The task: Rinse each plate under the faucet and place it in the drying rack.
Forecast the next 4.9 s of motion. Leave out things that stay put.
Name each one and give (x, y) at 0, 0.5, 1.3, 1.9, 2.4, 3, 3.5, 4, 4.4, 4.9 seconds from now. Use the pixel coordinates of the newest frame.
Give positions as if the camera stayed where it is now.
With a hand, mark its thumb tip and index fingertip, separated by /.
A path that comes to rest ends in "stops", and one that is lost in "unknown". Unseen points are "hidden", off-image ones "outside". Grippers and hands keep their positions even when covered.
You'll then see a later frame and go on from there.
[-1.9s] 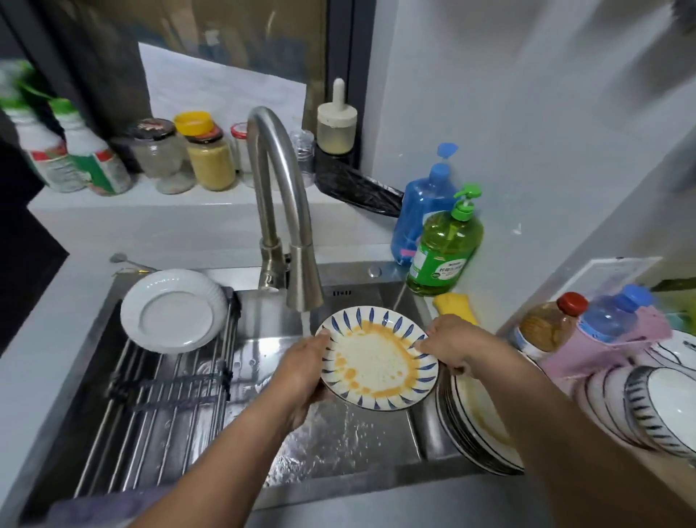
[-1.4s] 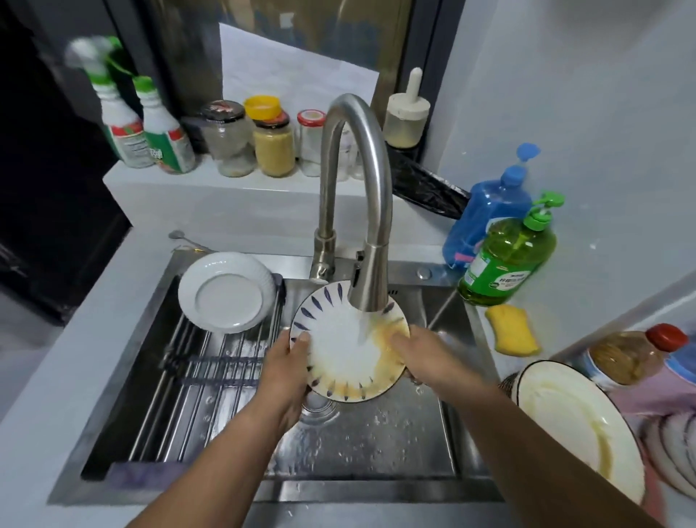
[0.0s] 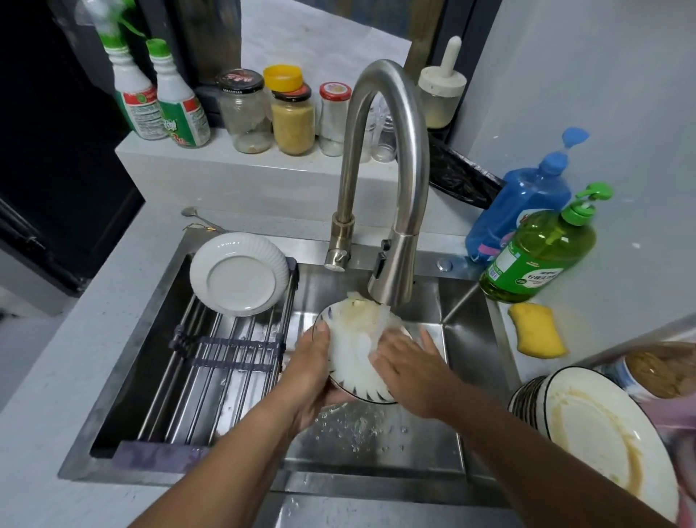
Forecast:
white plate with blue petal pattern: (359, 352) (355, 346) (369, 355) (355, 347) (354, 354) (349, 338) (340, 333) (372, 349) (386, 352) (367, 349)
left hand: (323, 316)/(345, 322) (311, 314)/(335, 333) (379, 377)/(367, 338) (370, 371)/(351, 333) (318, 304)/(347, 316) (330, 321)/(335, 310) (319, 320)/(328, 316) (348, 313)/(339, 296) (377, 324)/(370, 313) (370, 360)/(366, 336)
right hand: (376, 349)/(374, 351) (388, 393)/(383, 379) (377, 302)/(377, 307) (373, 301)/(388, 314) (373, 308)/(369, 332) (370, 299)/(379, 313) (375, 304)/(372, 318) (381, 308)/(379, 315) (410, 311)/(406, 325) (398, 316)/(390, 336)

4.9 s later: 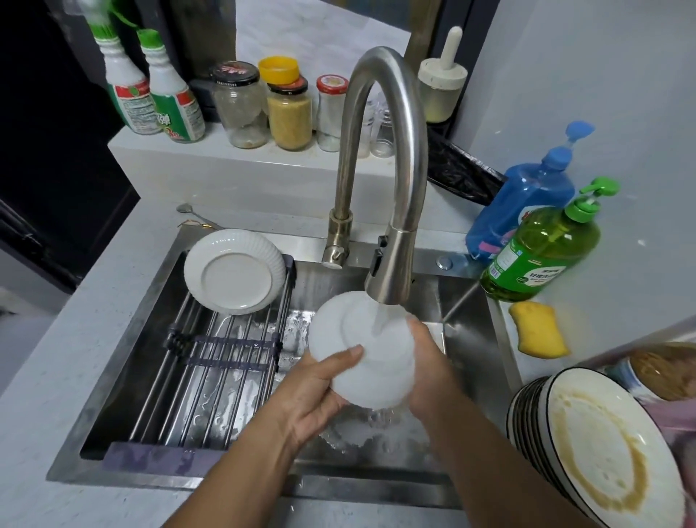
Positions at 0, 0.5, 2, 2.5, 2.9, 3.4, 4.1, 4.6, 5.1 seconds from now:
white plate with blue petal pattern: (364, 348) (360, 385) (346, 336) (370, 352) (334, 349) (349, 340) (326, 331) (239, 297) (227, 275)
left hand: (366, 361)/(363, 336) (367, 395)/(369, 357) (290, 307)/(334, 326) (306, 320)/(351, 339) (281, 313)/(322, 332) (291, 304)/(328, 332) (300, 337)/(279, 313) (213, 311)/(188, 291) (203, 292)/(185, 282)
right hand: (396, 315)/(388, 335) (330, 298)/(337, 309) (319, 381)/(298, 350) (319, 346)/(313, 317) (379, 388)/(370, 372) (382, 366)/(384, 350) (365, 350)/(363, 329) (268, 302)/(294, 284) (252, 271)/(276, 265)

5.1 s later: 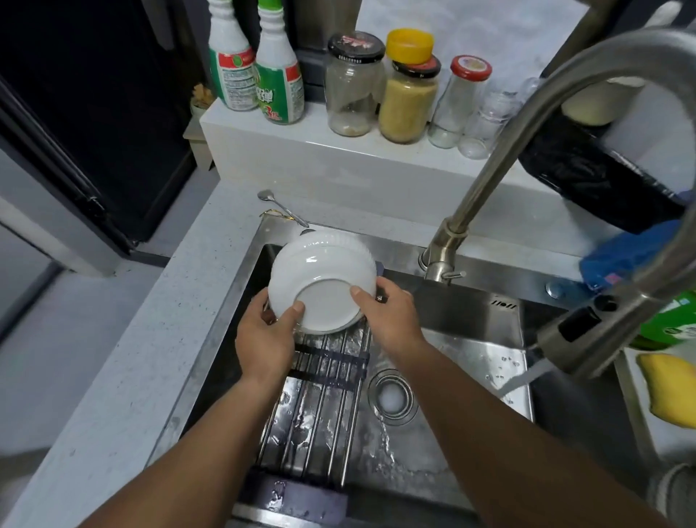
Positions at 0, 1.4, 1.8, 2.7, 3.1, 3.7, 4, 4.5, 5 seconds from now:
white plate with thin black rim: outside outside outside outside (598, 432) (498, 384) (482, 388) (475, 378) (476, 404)
left hand: (298, 301)/(276, 285) (505, 399)/(518, 402) (682, 468)/(691, 494) (676, 467)/(679, 452) (524, 431)/(520, 405) (441, 417)/(431, 384) (429, 415)/(419, 381) (473, 437)/(440, 386) (427, 378)/(426, 371)
right hand: (352, 283)/(370, 275) (577, 400)/(555, 389) outside outside (592, 385)/(574, 378) (550, 374)/(546, 363) (529, 402)/(539, 390) (508, 426)/(499, 411) (529, 407)/(512, 411)

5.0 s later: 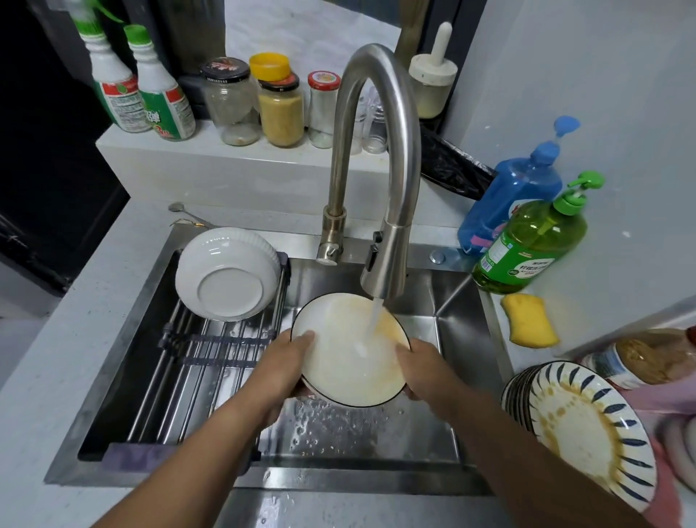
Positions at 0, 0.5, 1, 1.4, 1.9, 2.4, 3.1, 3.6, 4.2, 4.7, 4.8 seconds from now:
white plate with thin black rim: (351, 349) (357, 360) (353, 352) (367, 354) (346, 351) (366, 351) (316, 318) (348, 337) (349, 363) (357, 348) (363, 350)
left hand: (311, 335)/(313, 332) (326, 351)/(327, 349) (303, 328)/(333, 336) (311, 327)/(352, 348) (296, 305)/(331, 332) (362, 361)/(353, 340) (340, 328)/(358, 324) (316, 313)/(326, 313) (368, 383)/(366, 340) (331, 323)/(314, 311) (343, 313)/(329, 297)
right hand: (402, 347)/(390, 354) (408, 354)/(407, 337) (356, 385)/(335, 372) (325, 362)/(311, 371) (376, 350)/(366, 343) (378, 293)/(376, 296) (327, 297)/(320, 305) (380, 316)/(369, 331) (331, 283)/(332, 298) (369, 296)/(364, 312) (368, 299)/(366, 319)

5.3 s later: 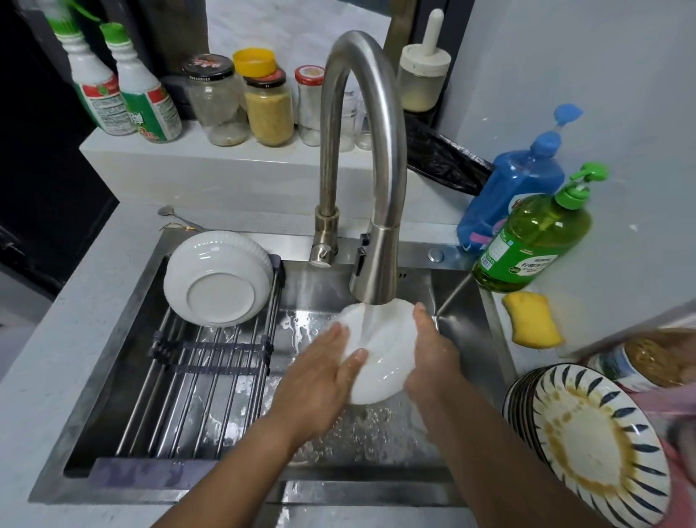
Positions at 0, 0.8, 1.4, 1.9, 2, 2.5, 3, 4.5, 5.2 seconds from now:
white plate with thin black rim: (376, 351) (354, 346) (334, 339) (338, 335) (330, 336) (352, 355) (336, 351) (217, 297) (211, 299)
left hand: (364, 353)/(350, 320) (315, 314)/(341, 338) (282, 321)/(310, 329) (284, 311)/(324, 330) (276, 308)/(309, 318) (299, 338)/(334, 346) (277, 338)/(293, 322) (159, 278)/(191, 308) (234, 301)/(244, 312)
right hand: (414, 298)/(401, 326) (367, 304)/(366, 328) (329, 371)/(320, 356) (325, 384)/(302, 366) (359, 384)/(343, 373) (407, 344)/(389, 331) (391, 331)/(376, 323) (218, 296)/(255, 270) (304, 337)/(298, 342)

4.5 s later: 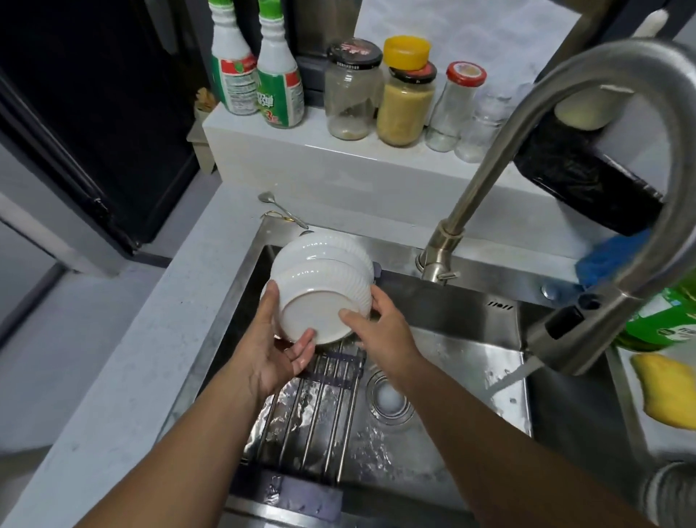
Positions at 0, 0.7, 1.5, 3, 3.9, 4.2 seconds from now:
white plate with blue petal pattern: outside outside outside (574, 410) (489, 387) (482, 380)
left hand: (277, 277)/(292, 309) (349, 315)/(355, 327) outside (525, 426)/(526, 399) (442, 405)/(439, 367) (440, 410)/(438, 376)
right hand: (339, 309)/(364, 281) (414, 366)/(408, 371) outside/(695, 428) (589, 387)/(571, 372) (567, 410)/(554, 394) (547, 413)/(567, 403)

